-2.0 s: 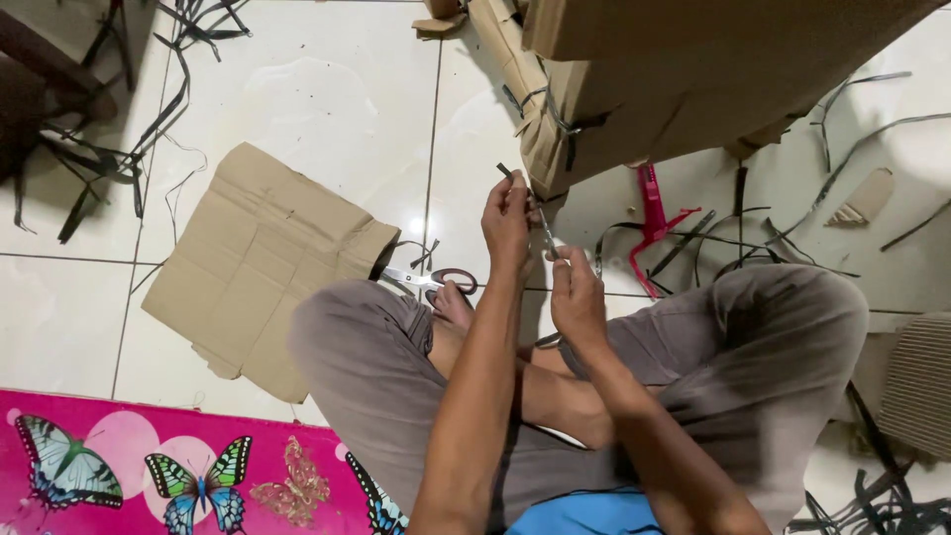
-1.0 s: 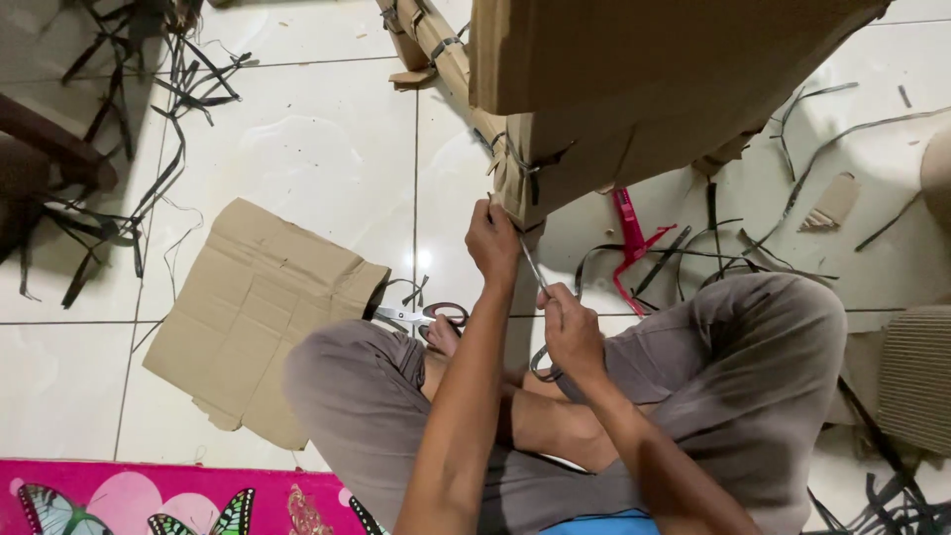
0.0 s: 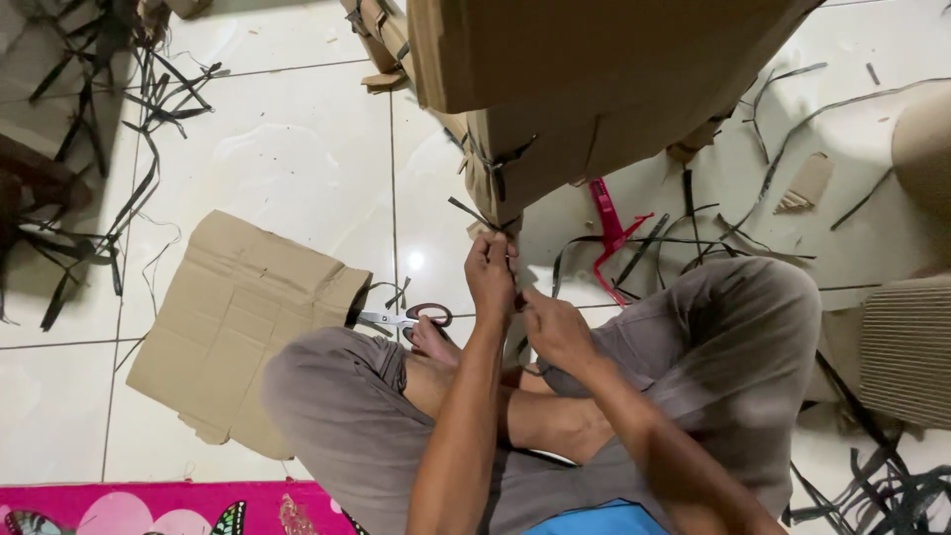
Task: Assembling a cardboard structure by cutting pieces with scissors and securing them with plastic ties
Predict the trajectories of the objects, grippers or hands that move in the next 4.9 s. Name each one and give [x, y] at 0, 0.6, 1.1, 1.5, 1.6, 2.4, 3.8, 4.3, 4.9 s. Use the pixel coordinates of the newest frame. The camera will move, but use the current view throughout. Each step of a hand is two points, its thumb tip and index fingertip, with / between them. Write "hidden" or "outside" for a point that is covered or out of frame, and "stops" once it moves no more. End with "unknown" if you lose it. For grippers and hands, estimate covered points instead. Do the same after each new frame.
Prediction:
pink utility knife: [606, 213] [590, 205] [593, 241] [545, 264] [536, 260] [525, 257] [525, 262] [518, 312] hidden
black plastic tie strip: [519, 294] [539, 277] [532, 297] [529, 311] [527, 307] [522, 301] [516, 305] [503, 296] [519, 291]
left hand: [500, 237]/[510, 251] [490, 246]/[504, 249] [490, 254]/[494, 256] [487, 255]/[491, 257] [486, 255]/[492, 257] [485, 256]/[491, 257] [466, 260]/[475, 263] [482, 267]/[485, 261] [509, 258]/[502, 257]
right hand: [533, 311]/[525, 295] [590, 238]/[580, 228] [595, 269]/[598, 244] [548, 277]/[546, 259] [542, 272]/[540, 260] [534, 271]/[530, 258] [534, 275]/[532, 268] [538, 315]/[496, 277] [527, 295]/[518, 273]

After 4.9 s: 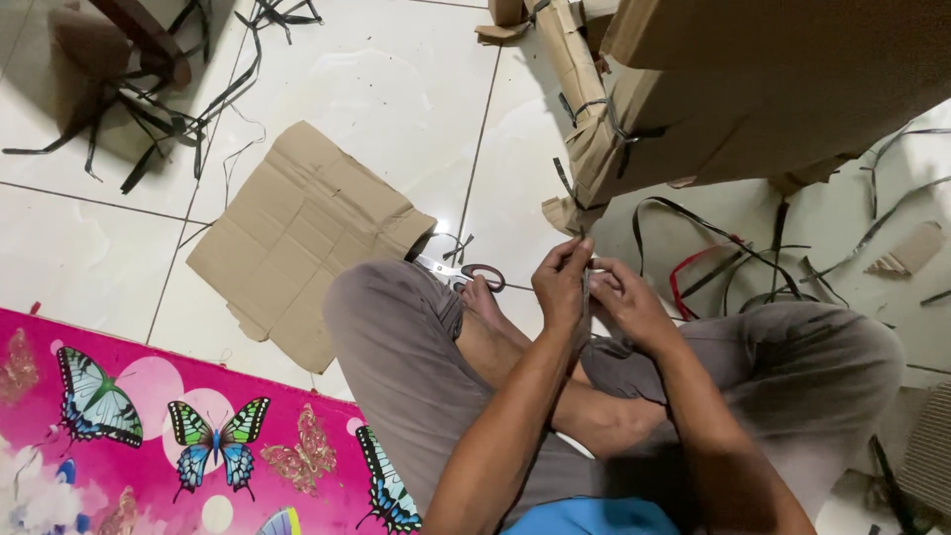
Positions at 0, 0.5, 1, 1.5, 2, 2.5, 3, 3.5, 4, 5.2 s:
black plastic tie strip: [588, 278] [600, 291] [612, 274] [633, 246] [621, 270] [627, 265] [592, 249] [591, 251] [587, 252] [566, 239]
left hand: [591, 242]/[582, 239] [598, 238]/[591, 236] [590, 228]/[571, 227] [618, 207]/[590, 176] [603, 218]/[585, 175] [563, 198]/[566, 194] [583, 239]/[580, 240] [589, 243]/[584, 246] [585, 241]/[580, 244] [564, 227]/[565, 229]
right hand: [594, 283]/[590, 260] [594, 277]/[593, 278] [598, 278]/[600, 281] [628, 252]/[621, 263] [622, 208]/[626, 202] [611, 202]/[609, 209] [605, 243]/[600, 235] [596, 243]/[599, 250] [583, 272]/[574, 263] [574, 242]/[565, 235]

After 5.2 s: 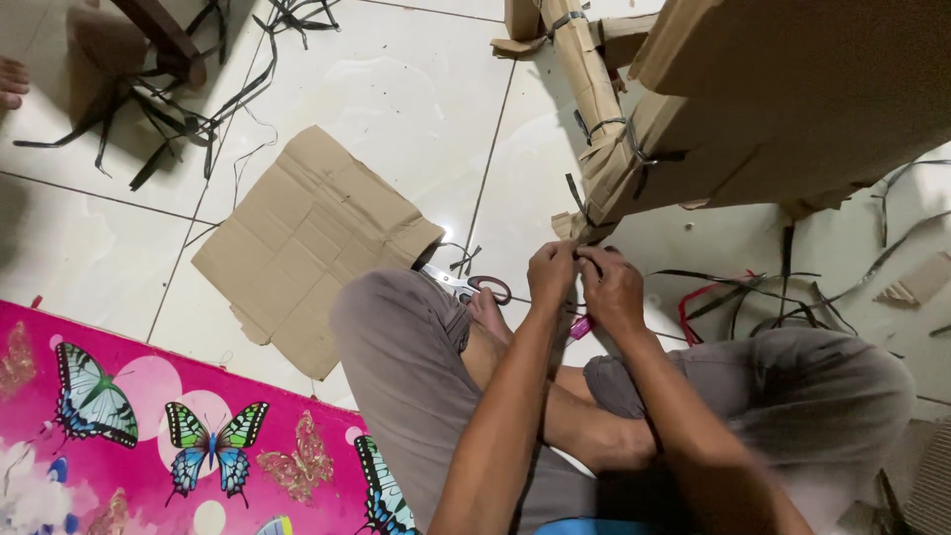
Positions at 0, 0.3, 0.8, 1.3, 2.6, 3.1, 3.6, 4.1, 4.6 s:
black plastic tie strip: [576, 256] [576, 253] [585, 263] [589, 258] [593, 262] [598, 255] [596, 243] stops
left hand: [574, 243]/[575, 245] [570, 244]/[574, 248] [587, 249]/[582, 253] [592, 253]/[588, 257] [586, 262]/[587, 263] [589, 259]/[586, 262] [579, 250]/[575, 252] [581, 252]/[582, 255] [583, 248]/[587, 244]
right hand: [584, 259]/[576, 251] [583, 256]/[572, 243] [590, 276]/[589, 265] [590, 251]/[597, 251] [583, 245]/[601, 243] [607, 247]/[610, 247] [622, 229]/[623, 233] [626, 243]/[617, 238] [623, 231]/[622, 234]

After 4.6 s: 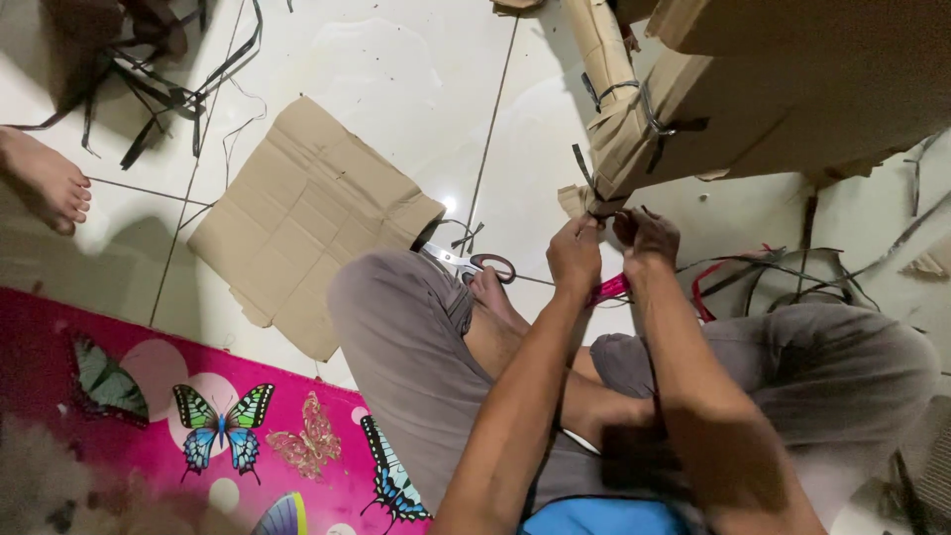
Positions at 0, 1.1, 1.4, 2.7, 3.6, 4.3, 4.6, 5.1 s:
black plastic tie strip: [608, 217] [611, 224] [607, 230] [606, 221] [602, 226] [605, 235] [604, 247] [603, 247]
left hand: [591, 224]/[595, 220] [596, 241]/[603, 226] [591, 237]/[596, 228] [591, 224]/[591, 225] [602, 238]/[602, 234] [602, 253]/[601, 241] [606, 265]/[605, 259] [606, 241]/[593, 237]
right hand: [633, 203]/[632, 207] [634, 224]/[636, 226] [633, 228]/[637, 231] [622, 230]/[613, 230] [609, 230]/[615, 237] [605, 235]/[611, 232] [603, 233]/[607, 234] [603, 235]/[612, 227]

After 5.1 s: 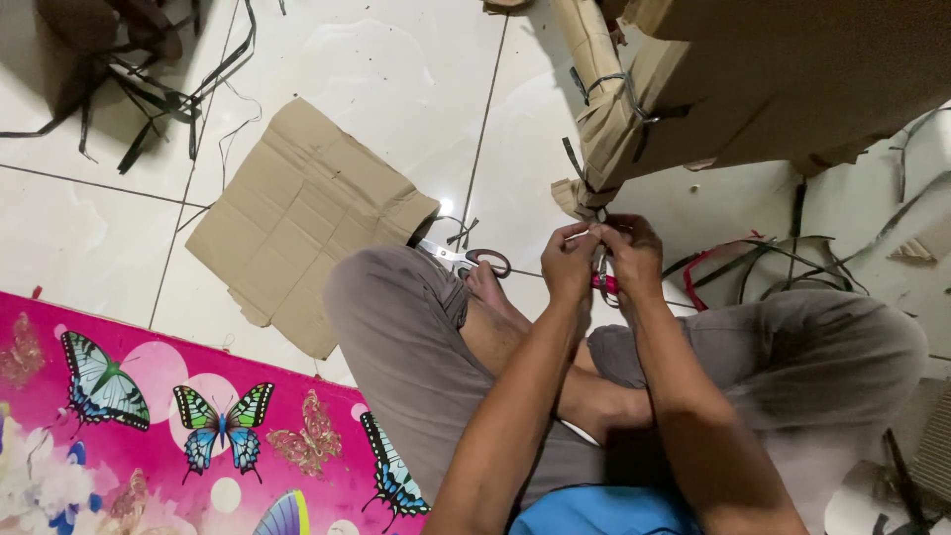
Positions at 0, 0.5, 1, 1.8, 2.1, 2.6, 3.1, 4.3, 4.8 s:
black plastic tie strip: [597, 238] [595, 229] [593, 221] [595, 217] [596, 217] [596, 219] [598, 219] stops
left hand: [600, 232]/[588, 228] [579, 224]/[580, 229] [585, 219]/[583, 220] [603, 216]/[597, 220] [595, 224]/[592, 226] [594, 221]/[592, 226] [591, 226]/[594, 226] [578, 213]/[577, 213] [581, 220]/[581, 221]
right hand: [597, 226]/[606, 218] [597, 225]/[609, 216] [592, 221]/[602, 221] [597, 222]/[603, 227] [599, 220]/[607, 226] [604, 220]/[604, 220] [588, 217]/[600, 222] [627, 229]/[620, 226] [614, 225]/[615, 219]

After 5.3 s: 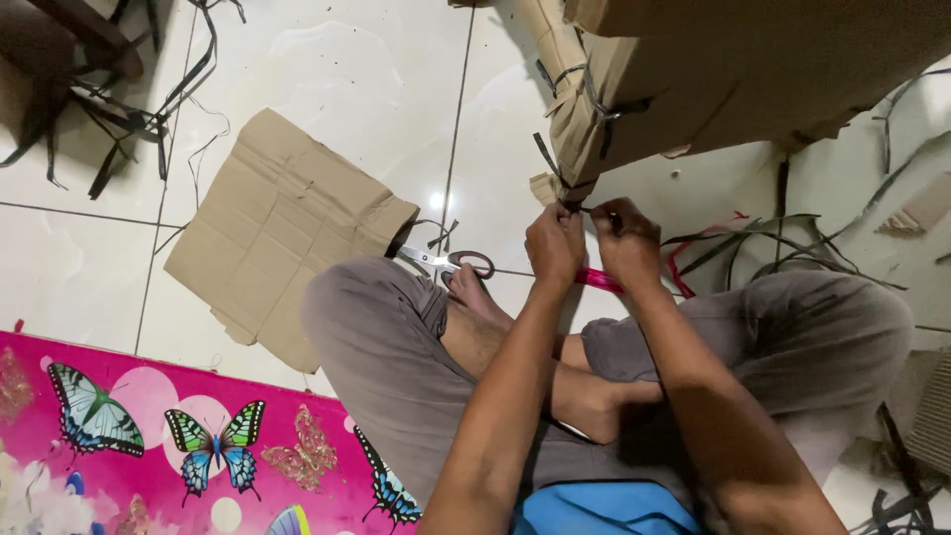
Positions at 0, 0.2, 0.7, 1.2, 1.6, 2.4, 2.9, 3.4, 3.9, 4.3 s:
pink utility knife: [599, 279] [599, 279] [599, 279] [599, 279] [599, 279] [599, 279] [584, 277] [611, 241] [602, 233] [602, 229]
black plastic tie strip: [585, 210] [582, 214] [586, 213] [586, 219] [587, 220] [574, 268] [567, 292] [576, 298] stops
left hand: [576, 216]/[571, 219] [577, 220]/[577, 225] [573, 218]/[577, 220] [584, 208]/[591, 212] [588, 212]/[586, 220] [578, 213]/[581, 219] [565, 217]/[567, 221] [564, 216]/[563, 218] [565, 224]/[568, 226] [567, 223]/[570, 225]
right hand: [598, 219]/[597, 215] [597, 210]/[591, 215] [593, 212]/[599, 239] [594, 219]/[585, 232] [590, 241]/[583, 241] [612, 236]/[609, 245] [586, 289]/[588, 266] [615, 266]/[623, 246] [604, 241]/[613, 233] [609, 242]/[613, 230]

